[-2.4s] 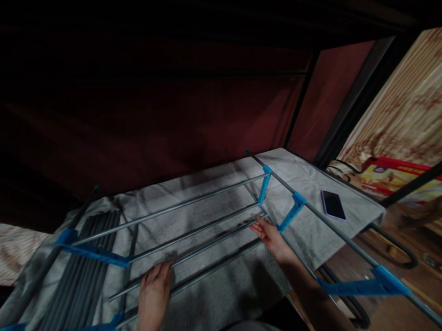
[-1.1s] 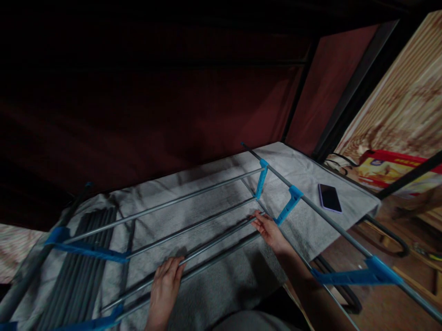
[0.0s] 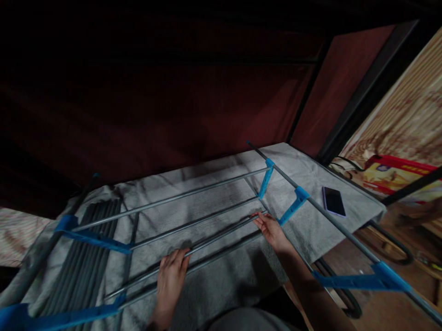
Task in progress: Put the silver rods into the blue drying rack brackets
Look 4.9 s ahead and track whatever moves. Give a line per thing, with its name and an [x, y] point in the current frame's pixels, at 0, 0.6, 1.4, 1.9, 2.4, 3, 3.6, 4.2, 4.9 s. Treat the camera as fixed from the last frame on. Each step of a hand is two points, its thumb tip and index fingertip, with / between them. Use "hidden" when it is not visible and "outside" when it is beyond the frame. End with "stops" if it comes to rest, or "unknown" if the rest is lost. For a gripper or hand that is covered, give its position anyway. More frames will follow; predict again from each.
silver metal rod: [197, 247] [205, 241] [219, 234] [216, 233] [189, 238] [133, 214] [194, 227] [196, 240] [198, 241]
left hand: [188, 255]/[190, 252] [156, 268]/[163, 260] [164, 262]/[174, 255] [144, 262]/[132, 258] [169, 242]/[169, 238] [191, 227]/[192, 219] [168, 249]/[180, 233] [177, 255]/[192, 239] [176, 257]/[184, 248]

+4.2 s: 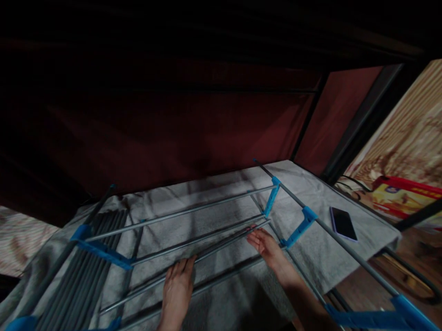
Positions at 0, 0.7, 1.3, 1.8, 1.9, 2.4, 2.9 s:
silver metal rod: [200, 258] [202, 260] [201, 258] [198, 272] [187, 271] [133, 233] [209, 234]
left hand: [179, 275]/[195, 258] [178, 277]/[187, 267] [177, 277]/[184, 267] [207, 265]/[204, 254] [213, 261]/[210, 250] [178, 243]/[176, 229] [188, 252]/[196, 240]
right hand: [253, 232]/[256, 231] [255, 230]/[260, 229] [262, 226]/[267, 228] [261, 236]/[263, 236] [254, 240]/[258, 238] [244, 246]/[242, 244] [262, 240]/[262, 236]

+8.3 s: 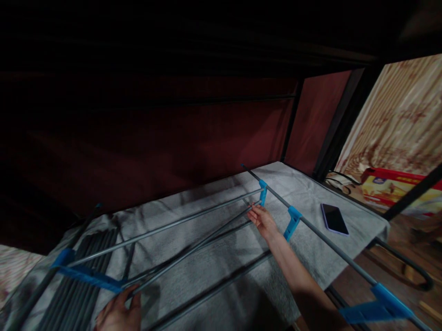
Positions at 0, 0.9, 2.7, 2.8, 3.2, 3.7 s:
silver metal rod: [198, 247] [194, 240] [191, 233] [191, 233] [189, 233] [187, 235]
right hand: [250, 206]/[256, 206] [239, 215]/[240, 214] [218, 227]/[218, 231] [213, 231]/[213, 235] [113, 272]/[99, 271] [94, 279]/[102, 276]

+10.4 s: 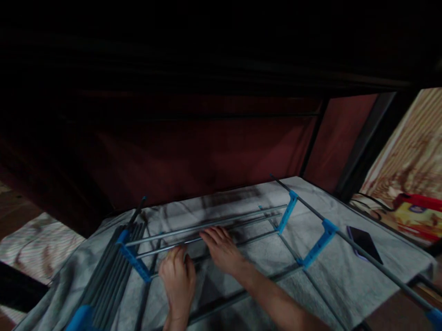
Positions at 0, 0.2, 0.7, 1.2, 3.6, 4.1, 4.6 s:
left hand: [186, 258]/[188, 250] [221, 239]/[227, 229] [248, 224]/[256, 215] [249, 223]/[255, 219] [248, 213]/[256, 206] stops
right hand: [211, 247]/[200, 237] [271, 239]/[269, 227] unknown

